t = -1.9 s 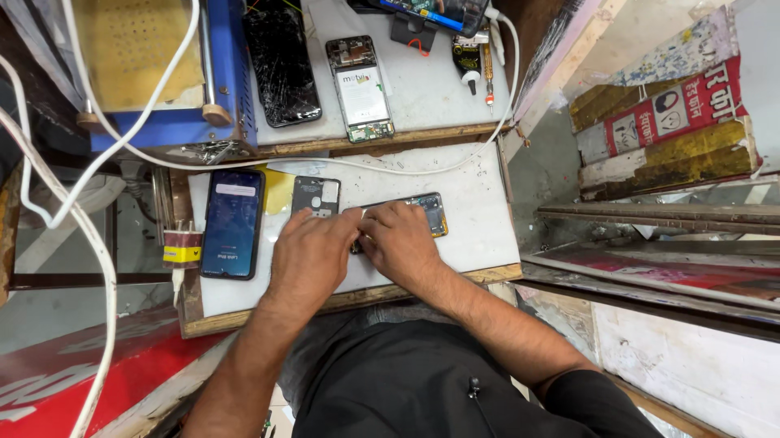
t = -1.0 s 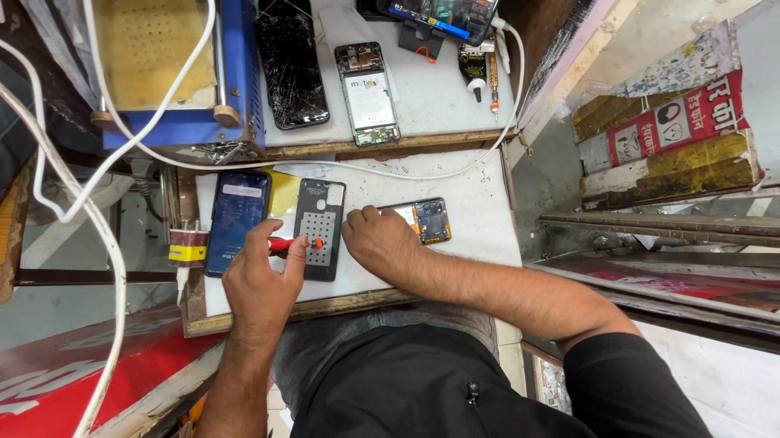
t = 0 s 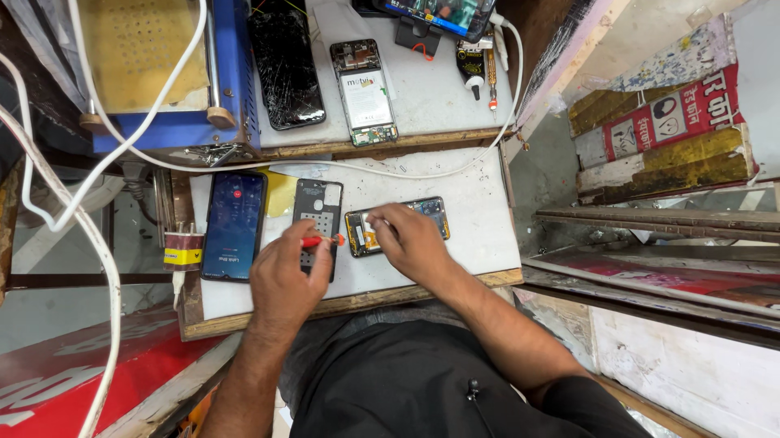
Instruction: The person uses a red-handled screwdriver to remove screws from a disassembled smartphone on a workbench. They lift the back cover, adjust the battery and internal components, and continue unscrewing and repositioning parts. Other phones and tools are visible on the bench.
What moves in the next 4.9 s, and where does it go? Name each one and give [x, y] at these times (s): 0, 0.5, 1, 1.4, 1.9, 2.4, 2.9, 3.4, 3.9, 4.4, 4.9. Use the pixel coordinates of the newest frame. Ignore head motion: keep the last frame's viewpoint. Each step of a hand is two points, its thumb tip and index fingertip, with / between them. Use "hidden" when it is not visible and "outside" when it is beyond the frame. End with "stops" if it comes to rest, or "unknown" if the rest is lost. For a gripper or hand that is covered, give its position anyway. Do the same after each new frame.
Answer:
red-handled screwdriver: [322, 241] [329, 241] [336, 238] [342, 236] [349, 234] [342, 235] [335, 237] [328, 238] [317, 241] [309, 250] [322, 252]
left hand: [325, 243]/[310, 221] [333, 243]/[323, 220] [350, 244]/[362, 229] [357, 238]/[343, 233] [350, 238]/[341, 231] [355, 235]/[353, 222] [347, 237]/[355, 229] [342, 234]/[327, 221] [326, 237]/[306, 222] [317, 245]/[294, 230] [331, 250]/[310, 232]
right hand: [379, 225]/[372, 221] [375, 284]/[365, 277] [373, 285]/[364, 278] [372, 283]/[364, 274] [371, 256]/[366, 242] [361, 247]/[361, 237] [364, 249]/[367, 237] [363, 251]/[360, 240] [361, 252]/[352, 244] [363, 243]/[351, 234] [363, 235]/[358, 219]

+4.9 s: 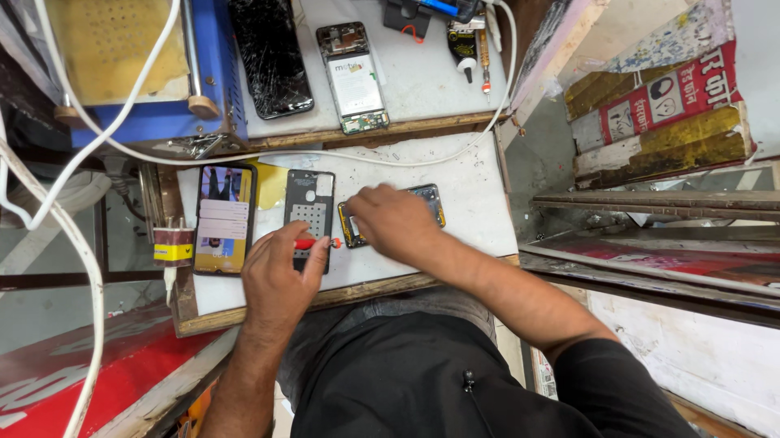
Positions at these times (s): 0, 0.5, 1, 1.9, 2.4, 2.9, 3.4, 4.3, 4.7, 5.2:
red-handled screwdriver: [317, 243] [324, 245] [328, 241] [336, 234] hidden hidden hidden hidden [341, 226] [296, 233]
opened smartphone with orange flex cable: [391, 215] [387, 218] [394, 204] stops
left hand: [326, 241]/[304, 224] [335, 245]/[319, 226] [352, 237]/[351, 225] [347, 235]/[336, 221] [362, 232]/[353, 227] [349, 231]/[359, 215] [352, 229]/[363, 214] [354, 225]/[338, 214] [353, 226]/[341, 205] [305, 232]/[283, 213]
right hand: [359, 226]/[353, 209] [384, 249]/[368, 210] [382, 241]/[364, 215] [373, 252]/[358, 230] [372, 248]/[363, 221] [372, 247]/[363, 221] [372, 247]/[361, 223] [373, 246]/[363, 228] [371, 244]/[361, 223] [328, 240]/[324, 226]

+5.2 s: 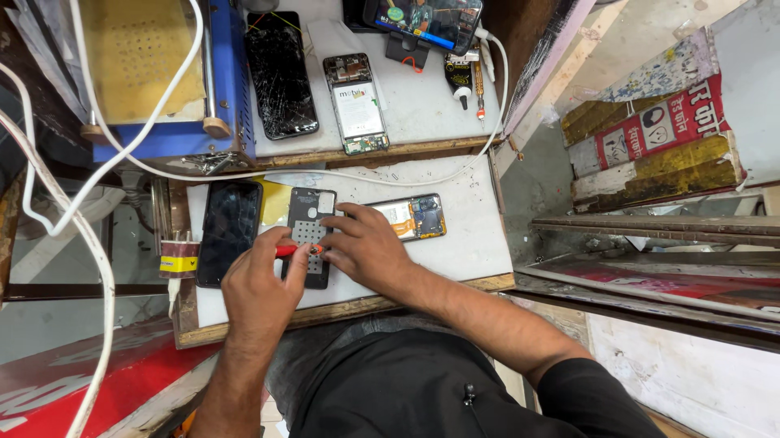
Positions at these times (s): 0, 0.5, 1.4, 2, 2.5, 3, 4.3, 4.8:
red-handled screwdriver: [297, 249] [307, 252] [337, 246] hidden hidden hidden hidden [350, 241]
left hand: [306, 248]/[285, 229] [316, 250]/[296, 231] [348, 248]/[333, 226] [364, 247]/[369, 234] [363, 250]/[373, 232] [360, 243]/[347, 229] [361, 247]/[355, 234] [362, 242]/[347, 224]
right hand: [328, 257]/[325, 244] [363, 240]/[352, 230] [370, 279]/[362, 257] [378, 279]/[369, 261] [377, 277]/[369, 261] [376, 273]/[366, 257] [377, 267]/[372, 244] [376, 257]/[370, 240]

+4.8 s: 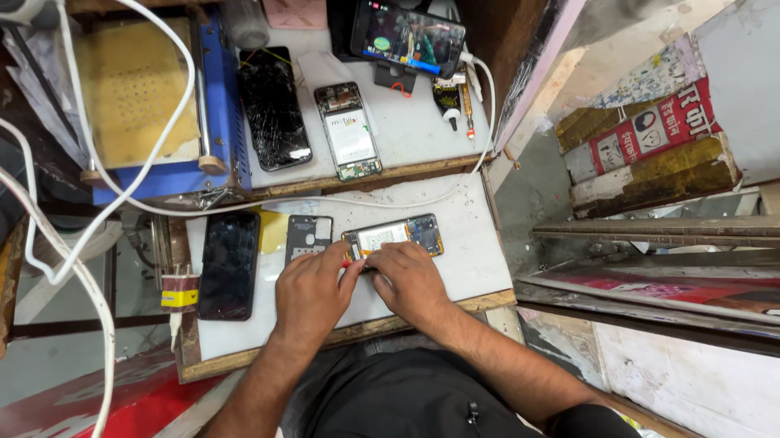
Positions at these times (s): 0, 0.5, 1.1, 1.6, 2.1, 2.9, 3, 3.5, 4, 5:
red-handled screwdriver: [350, 263] [324, 273] [322, 268] [316, 264] [366, 229] [381, 255] [381, 256] [362, 252] [334, 267] hidden
left hand: [362, 263]/[346, 246] [338, 273]/[317, 254] [334, 270]/[313, 249] [324, 267]/[302, 243] [377, 235]/[361, 193] [385, 249]/[370, 218] [385, 248]/[371, 216] [365, 249]/[342, 216] [339, 266]/[319, 240] [372, 267]/[362, 247]
right hand: [377, 276]/[370, 259] [373, 279]/[366, 267] [372, 276]/[366, 267] [380, 272]/[377, 264] [425, 238]/[419, 217] [425, 237]/[411, 222] [425, 237]/[412, 223] [437, 265]/[416, 222] [432, 262]/[429, 228] [432, 263]/[432, 231]

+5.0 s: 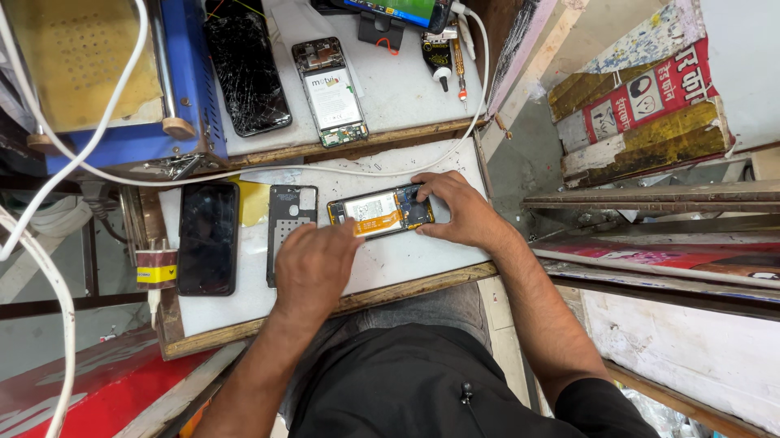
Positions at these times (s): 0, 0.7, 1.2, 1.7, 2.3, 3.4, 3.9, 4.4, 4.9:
red-handled screwdriver: hidden [288, 249] [286, 246] [310, 228] [319, 223] hidden [335, 211] stops
opened smartphone with orange flex cable: [380, 214] [377, 204] [412, 223] [391, 237] [387, 237] [390, 227] stops
left hand: [361, 239]/[350, 219] [299, 244]/[264, 225] [297, 242]/[258, 221] [320, 229]/[289, 204] [330, 223]/[307, 195] [350, 218]/[357, 195] [340, 210]/[338, 184] stops
right hand: [422, 234]/[423, 202] [428, 196]/[438, 174] [371, 188]/[362, 175] [384, 269]/[365, 220] [387, 266]/[363, 221] [363, 236]/[356, 220] [362, 234]/[351, 220] [364, 229]/[355, 219] [362, 228]/[354, 215]

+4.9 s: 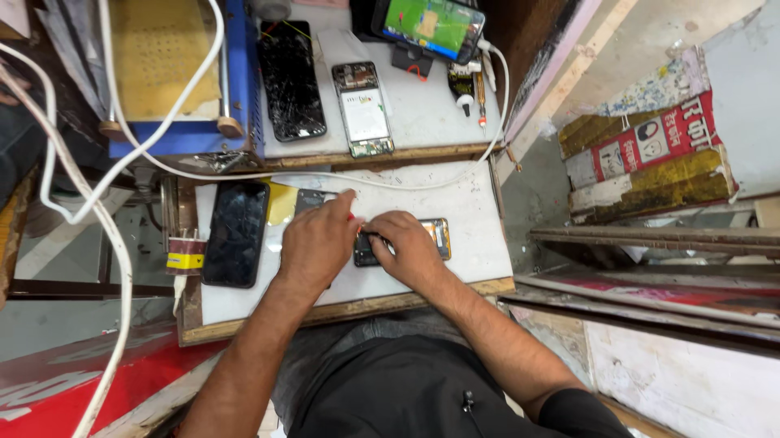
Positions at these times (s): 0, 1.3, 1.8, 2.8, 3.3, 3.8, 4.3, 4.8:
red-handled screwdriver: [351, 219] [336, 227] [338, 230] [344, 219] hidden hidden hidden hidden
left hand: [360, 223]/[351, 197] [347, 230]/[332, 207] [349, 231]/[337, 209] [356, 220]/[341, 199] [370, 228]/[362, 210] [364, 232]/[373, 214] [366, 224]/[375, 205] [370, 218]/[373, 195]
right hand: [374, 241]/[368, 227] [387, 231]/[371, 213] [388, 232]/[371, 216] [393, 235]/[379, 218] [399, 235]/[382, 218] [410, 233]/[399, 216] [410, 239]/[399, 219] [417, 223]/[398, 209]

